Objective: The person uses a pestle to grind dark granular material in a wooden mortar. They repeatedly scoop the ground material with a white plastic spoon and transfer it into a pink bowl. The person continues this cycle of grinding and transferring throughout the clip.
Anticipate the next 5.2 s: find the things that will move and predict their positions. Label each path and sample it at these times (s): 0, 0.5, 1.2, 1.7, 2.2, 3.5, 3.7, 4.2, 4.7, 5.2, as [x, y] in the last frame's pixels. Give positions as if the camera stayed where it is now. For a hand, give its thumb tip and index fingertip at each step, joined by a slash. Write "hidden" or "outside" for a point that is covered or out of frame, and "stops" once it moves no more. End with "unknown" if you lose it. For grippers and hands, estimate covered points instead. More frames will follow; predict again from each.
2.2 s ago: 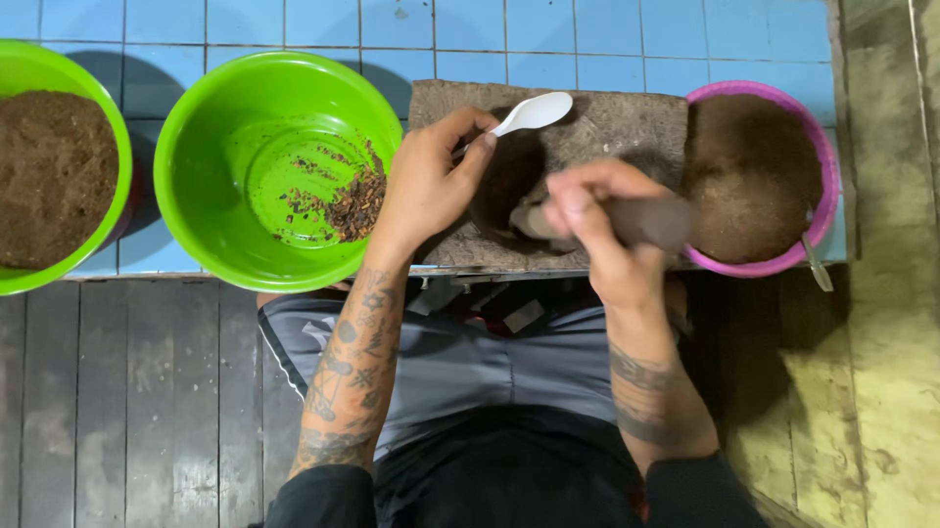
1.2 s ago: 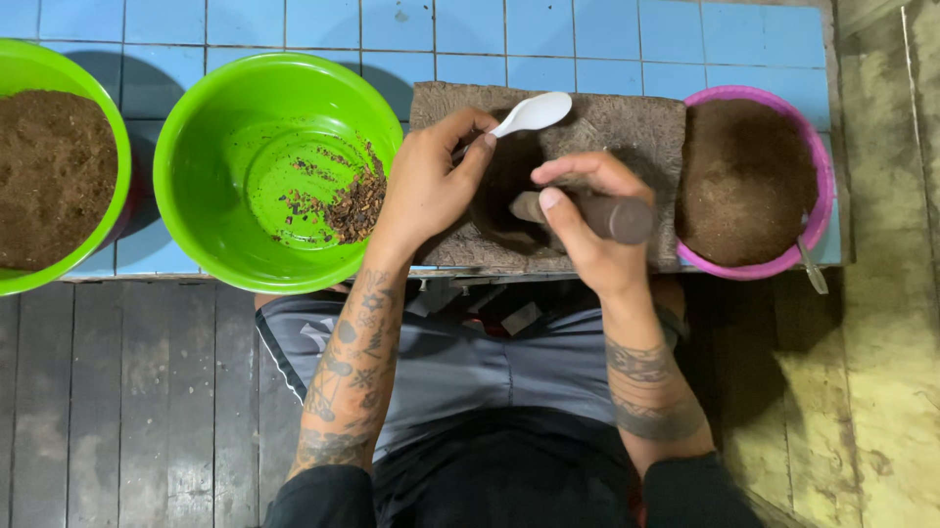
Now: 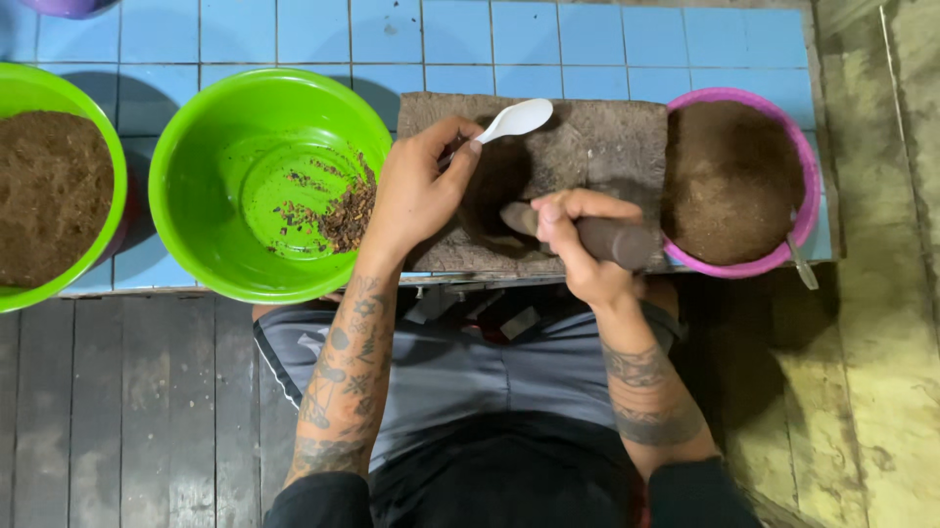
dark wooden pestle: [576, 232] [611, 243] [614, 260] [572, 220] [629, 249] [574, 186] [578, 219] [597, 232] [587, 235] [576, 214]
right hand: [536, 205]/[538, 228] [584, 214]/[583, 255] [589, 235]/[585, 281] [557, 193]/[541, 196] [633, 225]/[642, 276] [522, 175]/[539, 172] [557, 179]/[561, 227] [566, 195]/[565, 235] [561, 199]/[560, 240] [537, 183]/[536, 198]

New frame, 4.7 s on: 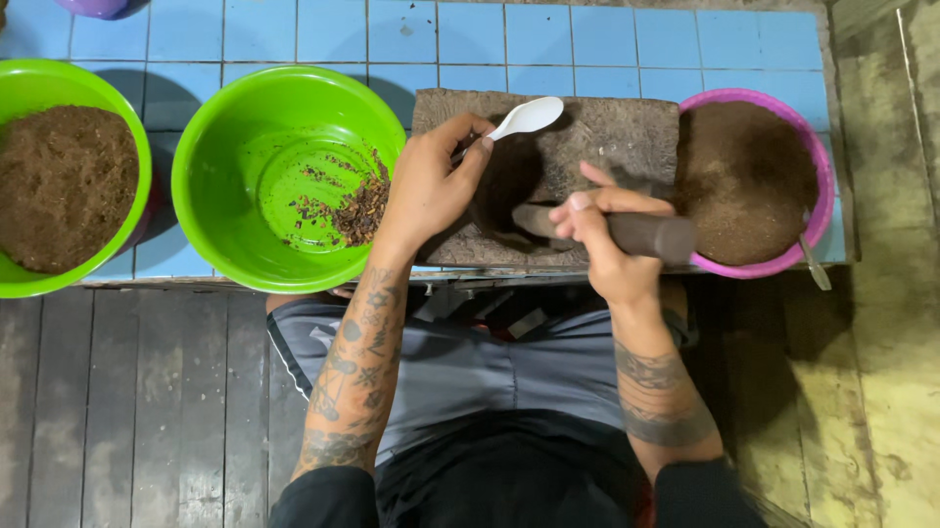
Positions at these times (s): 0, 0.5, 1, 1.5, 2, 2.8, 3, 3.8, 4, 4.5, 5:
dark wooden pestle: [599, 229] [589, 208] [610, 236] [569, 211] [610, 249] [593, 225] [631, 235] [623, 221] [676, 184] [606, 152] [627, 220]
right hand: [574, 193]/[572, 234] [550, 177]/[549, 192] [576, 202]/[574, 249] [540, 188]/[548, 200] [594, 228]/[590, 274] [578, 204]/[579, 244] [627, 206]/[628, 258] [604, 184]/[605, 238] [671, 145]/[671, 191] [639, 80]/[631, 128] [653, 198]/[647, 232]

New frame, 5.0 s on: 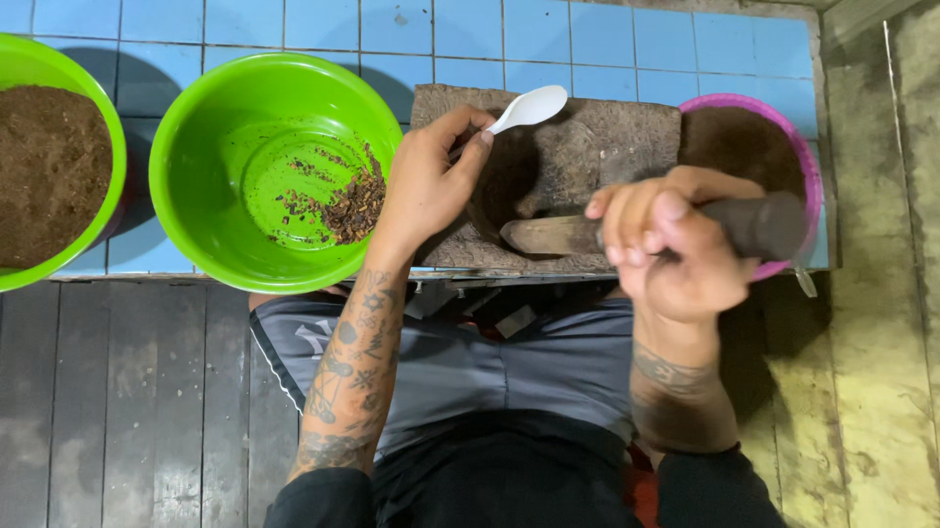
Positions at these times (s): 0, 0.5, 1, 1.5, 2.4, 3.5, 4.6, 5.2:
dark wooden pestle: [639, 233] [560, 217] [620, 208] [618, 224] [625, 226] [669, 232] [651, 245] [620, 229]
right hand: [668, 212]/[658, 246] [521, 184]/[533, 232] [616, 169]/[611, 197] [591, 189]/[586, 225] [618, 194]/[615, 234] [684, 197]/[682, 242] [640, 223]/[640, 265] [652, 200]/[640, 233]

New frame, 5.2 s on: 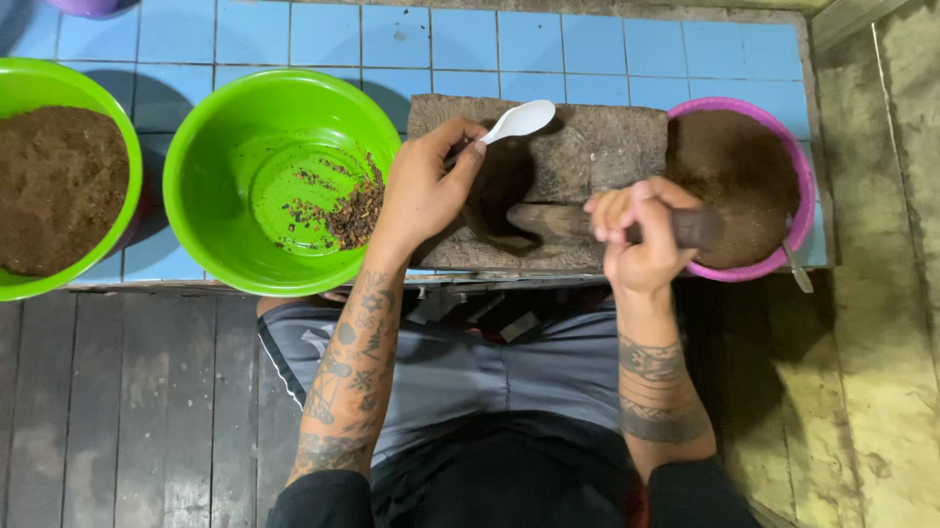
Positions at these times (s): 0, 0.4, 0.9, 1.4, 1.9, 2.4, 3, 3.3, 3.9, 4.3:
dark wooden pestle: [609, 224] [657, 185] [623, 145] [571, 104] [571, 114] [570, 118] [573, 119] [573, 120] [574, 124] [639, 144]
white plastic spoon: [501, 129] [492, 111] [431, 88] [524, 152] [519, 168] [506, 172] [487, 178] [485, 176] [471, 195] [478, 166]
left hand: [479, 147]/[487, 140] [470, 136]/[478, 127] [413, 124]/[419, 111] [495, 167]/[493, 164] [489, 181]/[502, 176] [488, 193]/[487, 204] [457, 178]/[453, 190] [457, 180]/[461, 184] [452, 206]/[463, 195] [452, 184]/[462, 189]
right hand: [639, 195]/[629, 228] [725, 107]/[698, 162] [757, 82]/[714, 113] [692, 50]/[663, 78] [682, 63]/[653, 96] [668, 69]/[650, 101] [661, 73]/[650, 101] [663, 74]/[649, 103] [667, 84]/[659, 109] [736, 63]/[716, 109]

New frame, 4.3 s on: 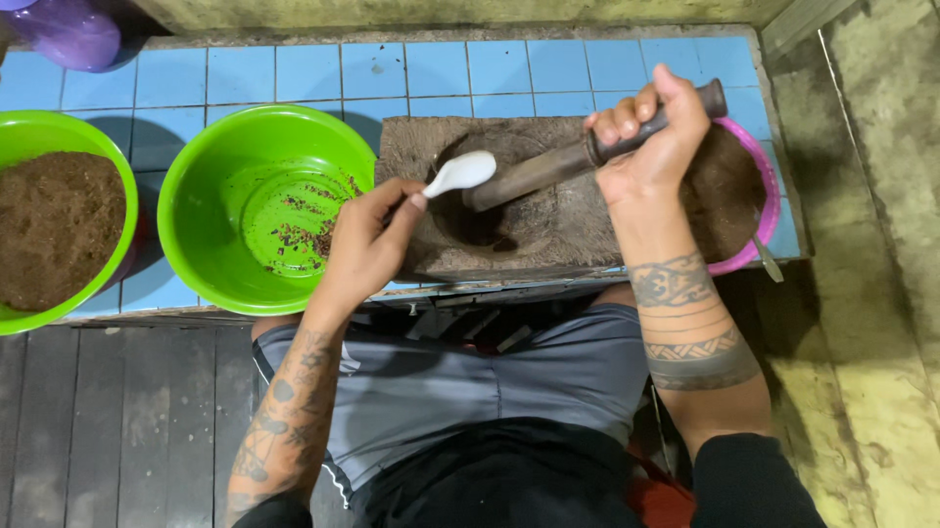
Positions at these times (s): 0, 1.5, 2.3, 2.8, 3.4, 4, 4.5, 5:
dark wooden pestle: [587, 153] [526, 161] [478, 154] [429, 173] [427, 174] [425, 184] [385, 185] [379, 210]
white plastic spoon: [444, 182] [510, 60] [573, 53] [526, 89] [533, 93] stops
left hand: [420, 199]/[431, 204] [487, 161]/[498, 100] [495, 147]/[469, 96] [400, 122]/[379, 121] [400, 132]/[363, 116] [427, 216]/[394, 172] [385, 211]/[337, 180] [377, 246]/[325, 241]
right hand: [662, 75]/[650, 116] [483, 129]/[476, 75] [558, 87]/[559, 84] [537, 127]/[529, 125] [548, 121]/[545, 104] [548, 119]/[546, 102] stops

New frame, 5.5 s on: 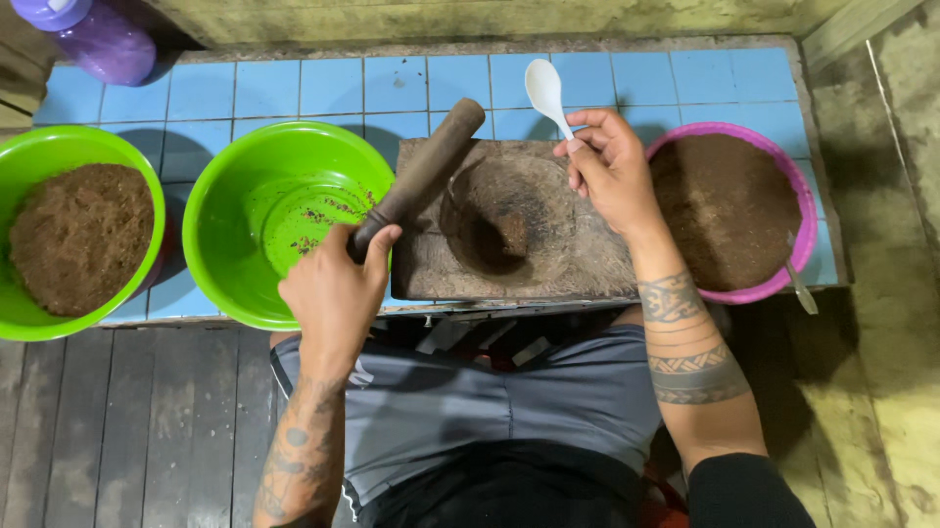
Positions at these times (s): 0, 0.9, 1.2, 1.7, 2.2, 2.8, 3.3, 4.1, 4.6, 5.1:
dark wooden pestle: [399, 202] [417, 169] stops
white plastic spoon: [558, 116] [532, 194] [509, 191] [509, 213] [507, 228] [516, 238] [508, 248] [531, 230] [533, 225] [531, 219]
left hand: [394, 231]/[358, 242] [437, 185]/[399, 180] stops
right hand: [573, 143]/[570, 119] [547, 205]/[547, 195] [540, 189]/[522, 181] [533, 213]/[532, 216] [528, 231]/[523, 231] [532, 239]/[552, 244] [520, 240]/[541, 251] [555, 223]/[538, 229] [550, 227]/[537, 225] [558, 222]/[545, 212]

